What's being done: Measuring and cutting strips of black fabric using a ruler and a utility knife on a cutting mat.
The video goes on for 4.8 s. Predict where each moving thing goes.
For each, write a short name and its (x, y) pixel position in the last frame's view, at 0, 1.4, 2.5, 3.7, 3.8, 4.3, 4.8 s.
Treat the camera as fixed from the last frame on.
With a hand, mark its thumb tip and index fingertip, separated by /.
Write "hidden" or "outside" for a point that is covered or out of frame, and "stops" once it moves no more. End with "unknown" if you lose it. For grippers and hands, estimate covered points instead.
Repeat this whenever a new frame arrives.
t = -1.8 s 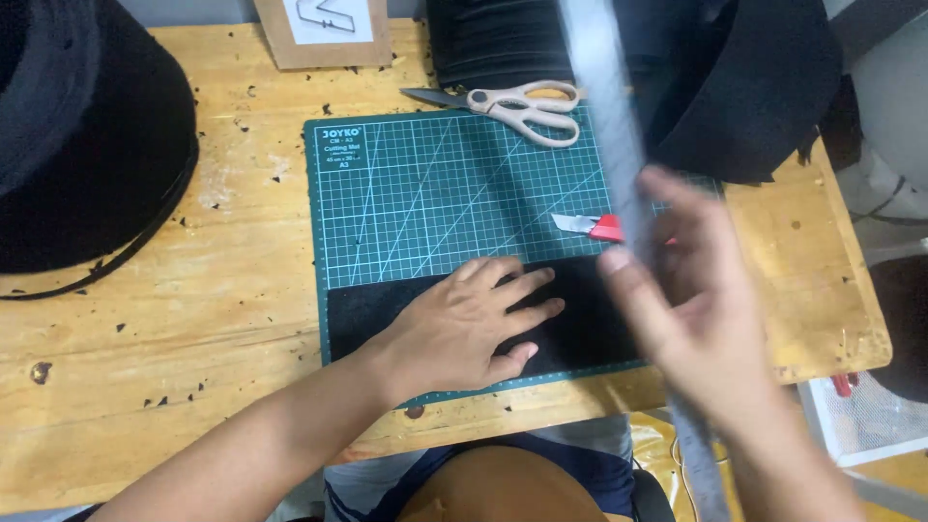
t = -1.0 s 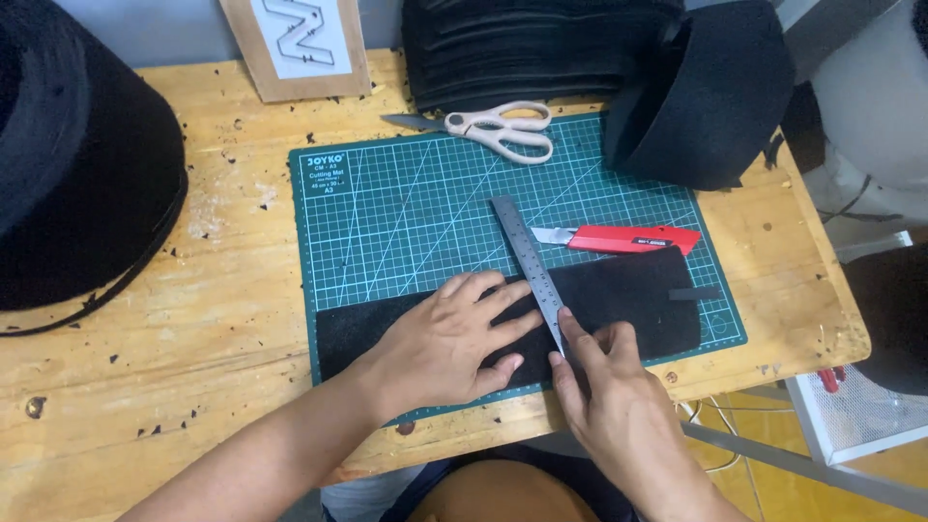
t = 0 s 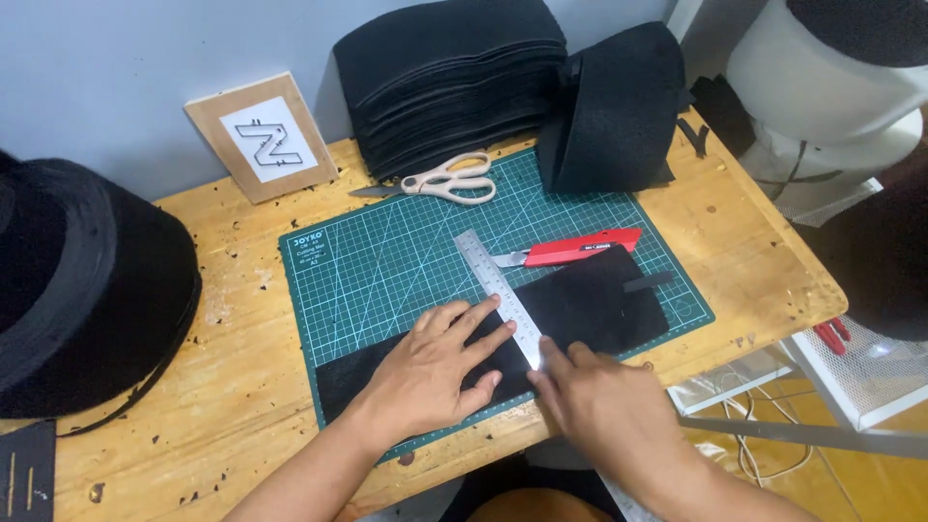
right hand: (532, 370)/(544, 329) (563, 448)/(565, 374) (530, 416)/(545, 356) (534, 419)/(551, 361) (533, 420)/(552, 361) (533, 421)/(552, 361) (529, 400)/(547, 354)

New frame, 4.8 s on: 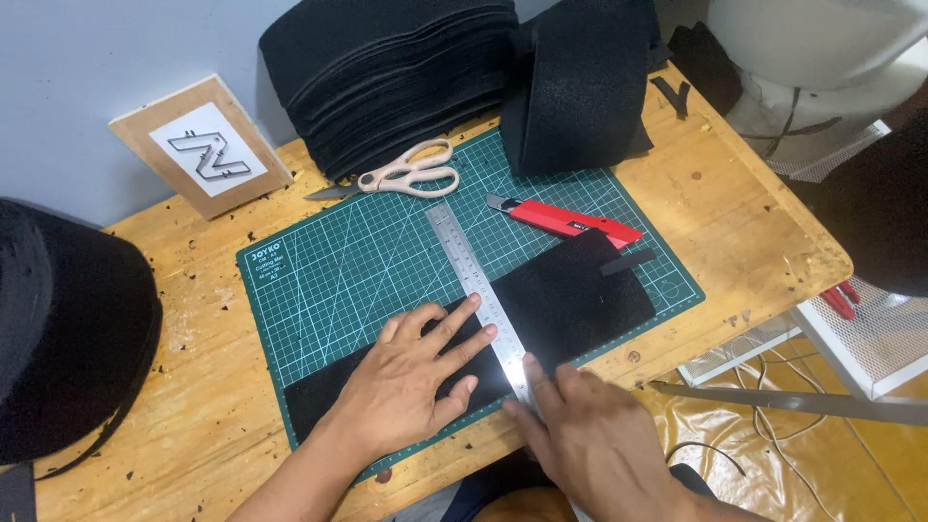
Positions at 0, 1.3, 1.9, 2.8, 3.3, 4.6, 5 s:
left hand: (473, 381)/(491, 331) (508, 361)/(491, 302) (509, 361)/(491, 300) (508, 361)/(491, 302) (510, 363)/(491, 300) stops
right hand: (507, 403)/(523, 352) (513, 372)/(498, 332) (539, 399)/(525, 366) (555, 468)/(554, 403) stops

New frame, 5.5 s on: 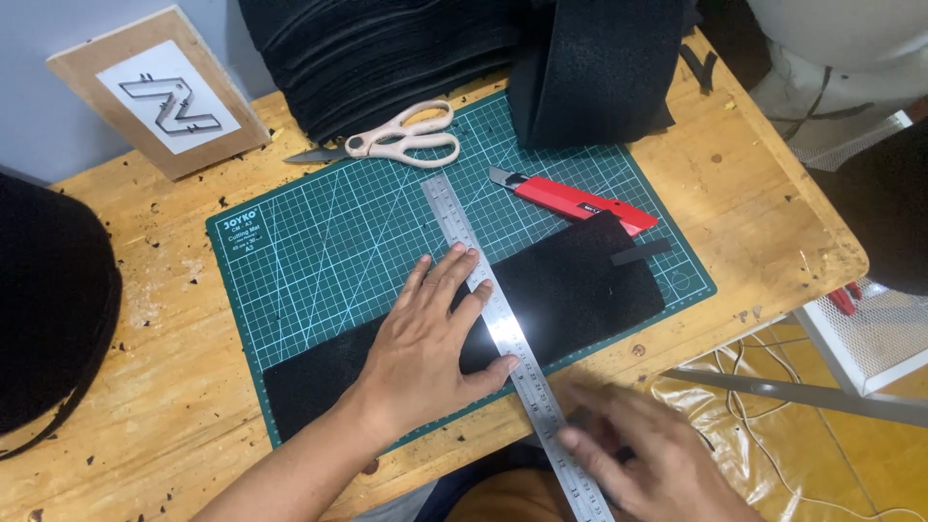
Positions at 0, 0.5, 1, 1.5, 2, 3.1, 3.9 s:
red utility knife: (576, 202) (566, 198) (571, 178) (557, 290) (532, 312) (521, 307) (529, 317)
right hand: (565, 437)/(564, 385) (568, 224)/(582, 175) (567, 204)/(570, 163) (558, 349)/(567, 271) (541, 373)/(546, 298) (523, 366)/(524, 292) (533, 385)/(533, 307)

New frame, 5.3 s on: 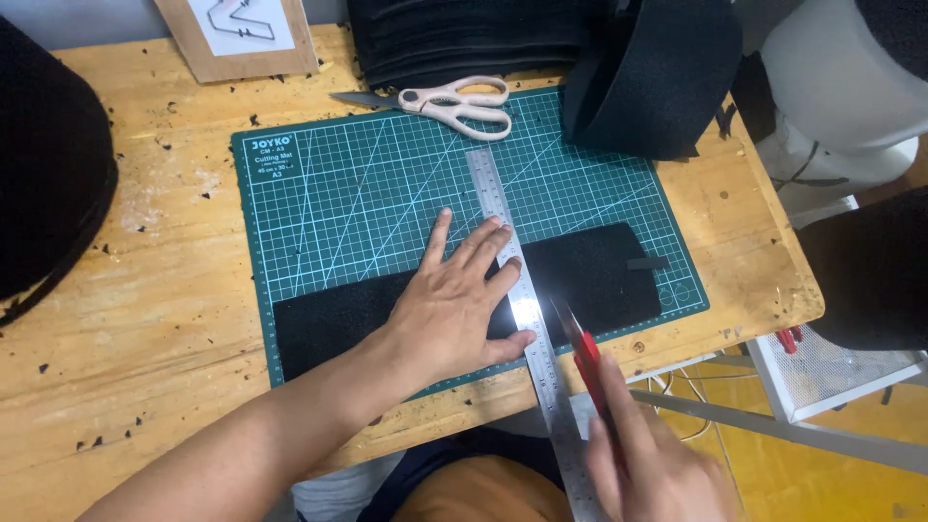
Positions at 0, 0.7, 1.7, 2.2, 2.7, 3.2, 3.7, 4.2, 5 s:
red utility knife: (589, 365) (549, 289) (598, 409) (553, 290) (549, 290) (561, 330) (587, 407) (561, 300) (549, 290)
right hand: (592, 427)/(605, 355) (548, 347)/(556, 281) (610, 458)/(611, 392) (553, 342)/(561, 278) (547, 341)/(558, 276) (561, 391)/(568, 320) (594, 464)/(596, 397) (566, 356)/(573, 288) (552, 343)/(556, 277)

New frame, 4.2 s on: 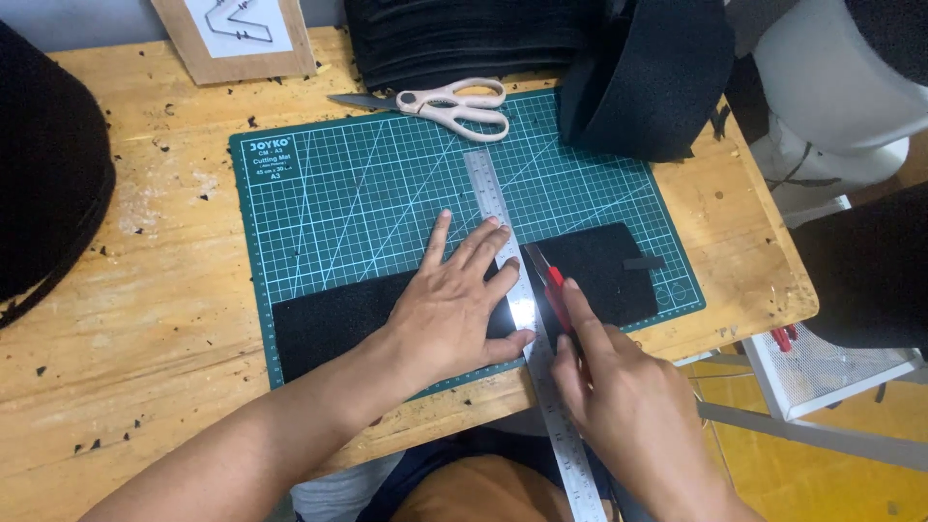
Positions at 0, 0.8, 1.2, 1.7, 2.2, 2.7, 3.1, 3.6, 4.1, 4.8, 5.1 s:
red utility knife: (560, 297) (548, 288) (553, 305) (575, 374) (608, 421) (551, 284) (550, 288) (552, 300) (568, 348) (595, 415) (573, 313)
right hand: (565, 353)/(572, 285) (551, 340)/(555, 275) (553, 362)/(557, 294) (574, 434)/(577, 362) (623, 468)/(618, 400) (552, 333)/(558, 270) (554, 338)/(556, 275) (553, 356)/(556, 289) (570, 411)/(573, 339) (611, 470)/(607, 406) (579, 374)/(585, 305)

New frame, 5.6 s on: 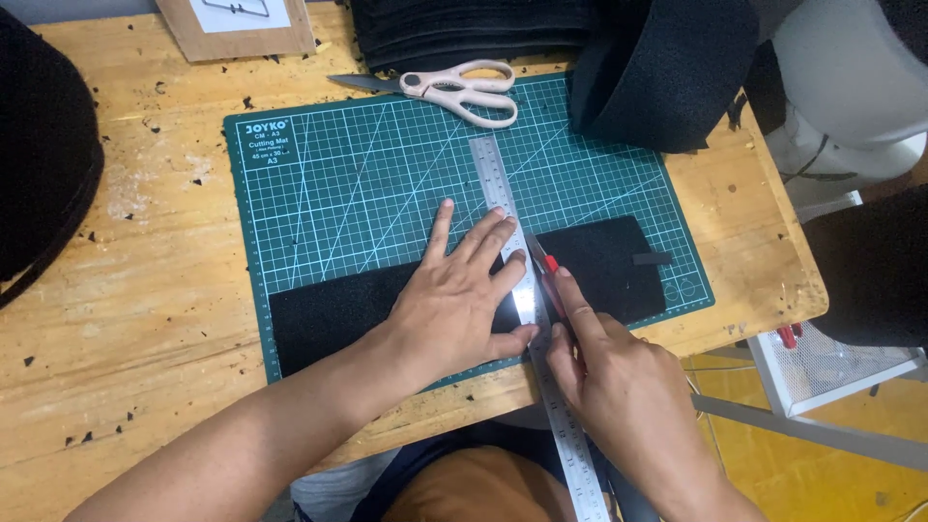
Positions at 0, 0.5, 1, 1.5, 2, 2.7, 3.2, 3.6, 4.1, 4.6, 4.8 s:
red utility knife: (555, 284) (568, 329) (589, 397) (602, 392) (586, 380) (588, 400) (635, 415) (615, 263) (615, 255) (619, 256) (608, 258)
left hand: (538, 335)/(520, 265) (537, 334)/(520, 263) (536, 334)/(520, 262) (538, 333)/(520, 262) (537, 333)/(520, 263) (537, 333)/(520, 259) (537, 333)/(521, 259) (534, 331)/(515, 265) (522, 334)/(504, 274) (521, 333)/(526, 259) (523, 336)/(522, 247)
right hand: (559, 337)/(563, 270) (569, 388)/(576, 318) (590, 452)/(594, 388) (608, 459)/(615, 381) (588, 444)/(597, 369) (588, 457)/(594, 392) (635, 471)/(647, 395) (605, 322)/(644, 264) (604, 310)/(635, 252) (606, 309)/(637, 250) (599, 314)/(630, 254)

